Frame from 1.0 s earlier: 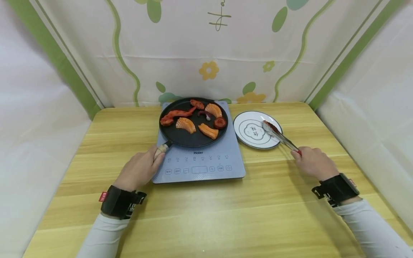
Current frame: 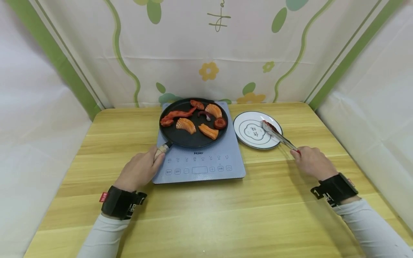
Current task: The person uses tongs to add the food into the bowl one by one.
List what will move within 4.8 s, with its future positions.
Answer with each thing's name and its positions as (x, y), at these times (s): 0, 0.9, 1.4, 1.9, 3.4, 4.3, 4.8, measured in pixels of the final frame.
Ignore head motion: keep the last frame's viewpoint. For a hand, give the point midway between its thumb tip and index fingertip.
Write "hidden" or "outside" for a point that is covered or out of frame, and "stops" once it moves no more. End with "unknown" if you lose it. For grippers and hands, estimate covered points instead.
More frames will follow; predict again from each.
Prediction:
metal tongs with red handle: (281, 138) (281, 137) (280, 136) (279, 134) (274, 133) (269, 133) (266, 133)
red chicken wing piece: (271, 127) (270, 127) (270, 125) (268, 123) (260, 120) (254, 120) (250, 119)
right hand: (298, 158) (298, 157) (298, 156) (297, 155) (293, 153) (289, 155) (285, 155)

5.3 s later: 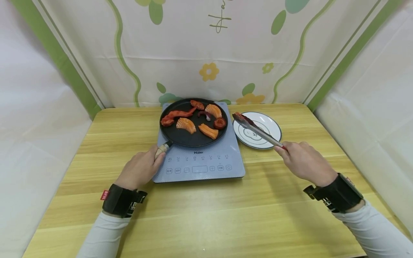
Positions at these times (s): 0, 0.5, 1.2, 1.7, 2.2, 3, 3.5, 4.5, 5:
metal tongs with red handle: (261, 133) (256, 134) (247, 137) (241, 137) (234, 139) (225, 142) (221, 142) stops
red chicken wing piece: (245, 120) (240, 121) (229, 124) (223, 125) (217, 128) (207, 134) (204, 134) (202, 135) (200, 135)
right hand: (280, 153) (275, 154) (269, 157) (263, 157) (256, 158) (248, 161) (244, 161) (240, 160) (239, 161)

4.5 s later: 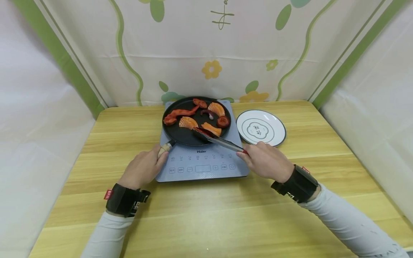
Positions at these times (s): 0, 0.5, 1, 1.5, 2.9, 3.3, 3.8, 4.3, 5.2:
metal tongs with red handle: (222, 142) (221, 142) (224, 139) (228, 136) (240, 129) (244, 129) (251, 130) (258, 130) (267, 130)
right hand: (244, 159) (243, 161) (247, 159) (250, 155) (260, 150) (264, 150) (269, 149) (276, 149) (283, 149)

